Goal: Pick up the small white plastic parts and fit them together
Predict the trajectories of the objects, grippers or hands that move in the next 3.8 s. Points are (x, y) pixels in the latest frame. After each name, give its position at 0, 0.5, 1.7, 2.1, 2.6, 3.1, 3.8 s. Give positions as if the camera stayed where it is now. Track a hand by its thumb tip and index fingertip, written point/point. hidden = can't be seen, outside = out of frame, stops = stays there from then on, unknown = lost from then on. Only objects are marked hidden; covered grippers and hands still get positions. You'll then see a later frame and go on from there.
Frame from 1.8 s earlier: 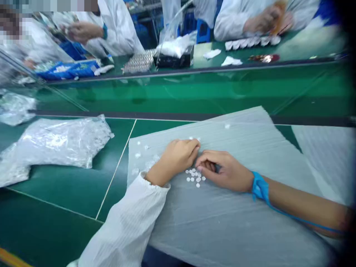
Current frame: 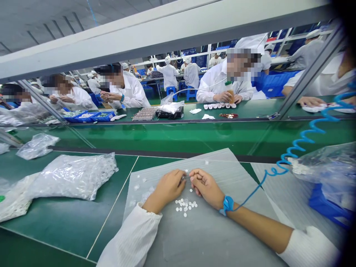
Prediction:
left hand: (184, 180)/(187, 177) (182, 180)/(187, 179) (182, 175)/(187, 172) (184, 179)/(190, 175) (185, 182)/(190, 180) (182, 182)/(186, 179) (155, 186)/(156, 188)
right hand: (190, 177)/(191, 178) (187, 182)/(186, 180) (193, 173)/(194, 178) (190, 178)/(192, 183) (192, 180)/(200, 182) (191, 176)/(194, 183) (192, 177)/(194, 182)

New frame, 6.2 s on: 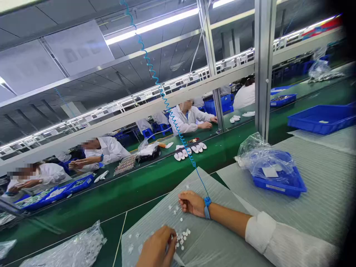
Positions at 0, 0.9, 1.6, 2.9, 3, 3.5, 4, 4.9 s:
left hand: (174, 239)/(179, 246) (180, 229)/(181, 223) (186, 236)/(184, 234) (187, 231)/(189, 230) stops
right hand: (177, 196)/(181, 201) (176, 199)/(177, 202) (177, 201)/(177, 202) (175, 205)/(180, 210) (175, 205)/(180, 210) (175, 205)/(180, 211) (175, 208)/(180, 212) (175, 210)/(180, 213)

